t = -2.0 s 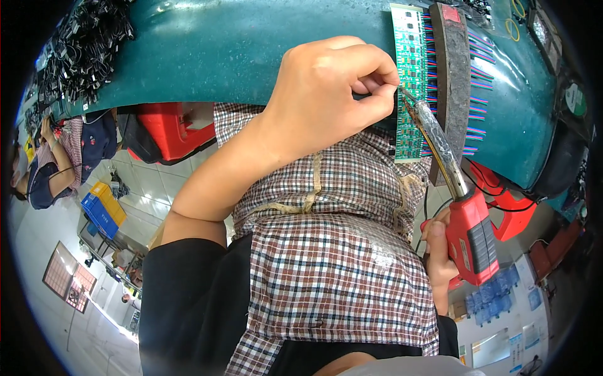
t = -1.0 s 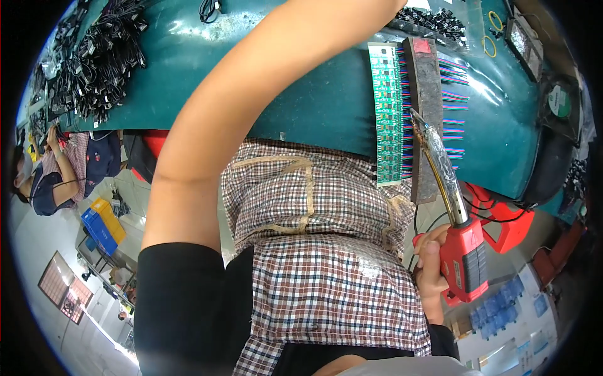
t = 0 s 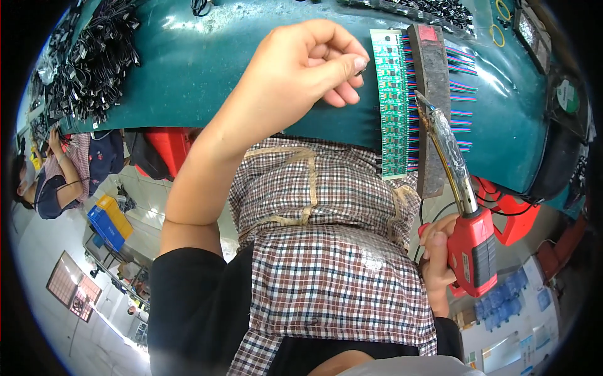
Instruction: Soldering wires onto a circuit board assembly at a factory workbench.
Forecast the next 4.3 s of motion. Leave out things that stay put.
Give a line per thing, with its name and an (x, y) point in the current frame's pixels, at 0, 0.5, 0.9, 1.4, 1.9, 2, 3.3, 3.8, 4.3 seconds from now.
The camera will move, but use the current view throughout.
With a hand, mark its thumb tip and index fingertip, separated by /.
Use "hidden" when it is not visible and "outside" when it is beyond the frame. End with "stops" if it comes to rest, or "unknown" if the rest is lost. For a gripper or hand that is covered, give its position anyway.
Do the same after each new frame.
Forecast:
red soldering gun: (469, 229) (471, 231) (472, 228) (473, 226) (471, 225) (470, 225) (460, 211) stops
small black component: (362, 70) (359, 76) (357, 81) (372, 78) (377, 91) (378, 92) (383, 93) hidden hidden
left hand: (363, 55)/(365, 61) (357, 64)/(365, 75) (350, 74)/(361, 69) (361, 82)/(363, 72) (364, 98)/(367, 87) (367, 97)/(367, 85) (370, 96)/(373, 87) unknown
right hand: (433, 231)/(438, 237) (433, 234)/(439, 239) (435, 230)/(440, 233) (435, 227)/(441, 231) (434, 228)/(439, 232) (431, 229)/(438, 232) (426, 221)/(429, 223) (426, 222)/(431, 227) (423, 224)/(427, 223)

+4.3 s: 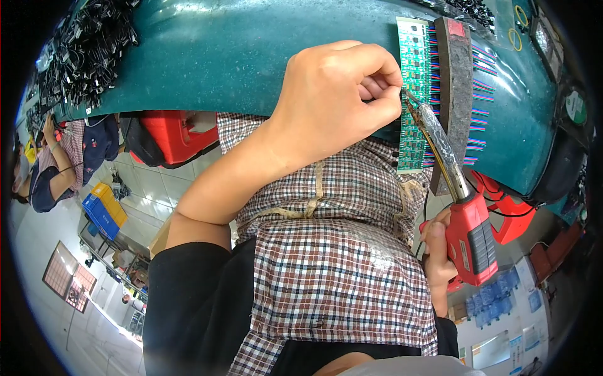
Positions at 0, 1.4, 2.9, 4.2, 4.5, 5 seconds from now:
red soldering gun: (466, 215) (579, 162) (482, 224) (476, 220) (477, 222) (475, 217)
right hand: (431, 223)/(434, 223) (558, 153)/(562, 149) (440, 233)/(453, 214) (440, 228)/(441, 228) stops

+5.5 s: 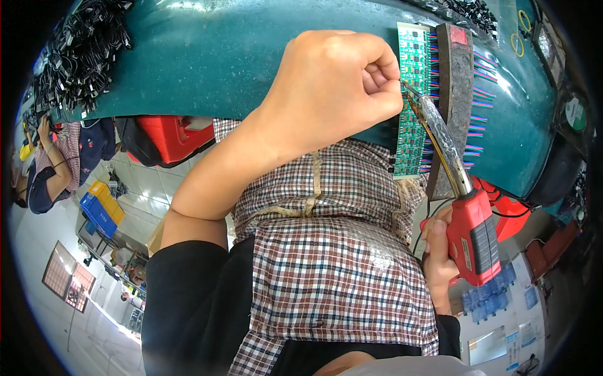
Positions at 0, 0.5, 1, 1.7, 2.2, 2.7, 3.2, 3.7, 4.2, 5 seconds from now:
red soldering gun: (468, 213) (469, 216) (474, 221) (473, 215) (501, 233) (506, 230) (499, 220) (472, 208) stops
small black component: hidden hidden hidden hidden hidden hidden hidden (379, 78) (393, 77) hidden
right hand: (432, 223)/(436, 222) (433, 223)/(436, 227) (436, 224)/(440, 224) (436, 220)/(440, 226) (458, 227)/(464, 227) (469, 223)/(471, 221) (464, 217)/(464, 213) (435, 216)/(441, 219) (428, 218)/(435, 206) (437, 214)/(443, 210)

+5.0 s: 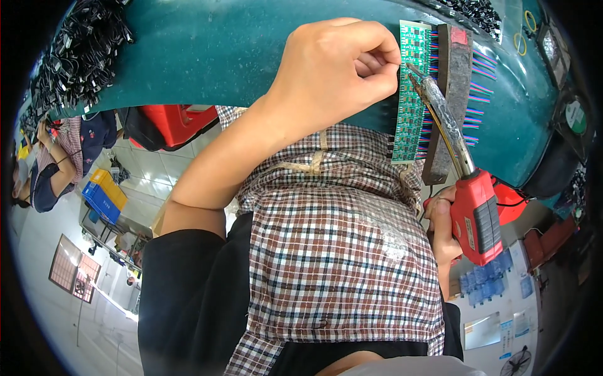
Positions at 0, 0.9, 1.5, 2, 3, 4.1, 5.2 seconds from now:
red soldering gun: (472, 194) (476, 195) (498, 211) (497, 213) (492, 204) (478, 185) (481, 190)
right hand: (436, 200)/(442, 197) (439, 201)/(446, 201) (460, 203)/(462, 191) (463, 204)/(461, 200) (452, 203)/(459, 202) (439, 193)/(447, 187) (443, 195)/(448, 194)

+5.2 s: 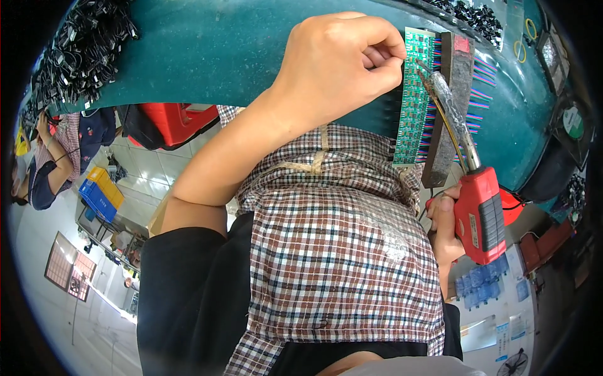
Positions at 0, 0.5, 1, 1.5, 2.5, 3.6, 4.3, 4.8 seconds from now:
red soldering gun: (476, 192) (473, 190) (490, 204) (500, 213) (484, 194) (480, 183) (479, 187) (484, 189)
right hand: (439, 197)/(443, 196) (438, 195)/(442, 198) (452, 199)/(452, 201) (465, 202)/(461, 207) (445, 197)/(448, 202) (441, 188)/(446, 189) (446, 189)/(450, 188) (449, 189)/(453, 194)

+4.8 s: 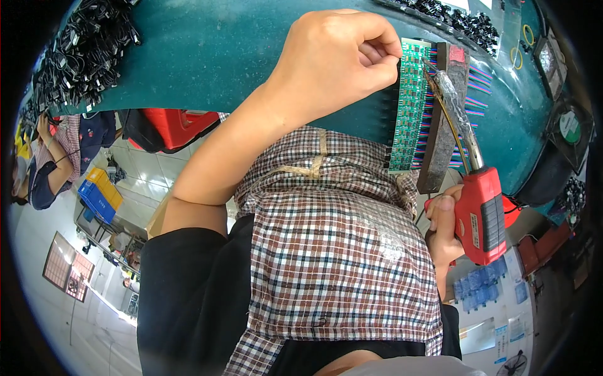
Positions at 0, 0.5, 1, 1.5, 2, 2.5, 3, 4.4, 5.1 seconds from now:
red soldering gun: (478, 192) (495, 206) (493, 209) (503, 213) (505, 210) (494, 201) (478, 182) stops
left hand: (392, 61)/(388, 53) (407, 15)/(402, 12) outside outside (440, 6)/outside (388, 45)/(392, 37) (393, 52)/(390, 43) stops
right hand: (444, 192)/(447, 197) (458, 197)/(457, 196) (458, 202)/(454, 208) (470, 202)/(464, 210) (469, 201)/(469, 201) (457, 197)/(459, 198) (442, 192)/(450, 185) (442, 189)/(448, 189) (442, 191)/(446, 194)

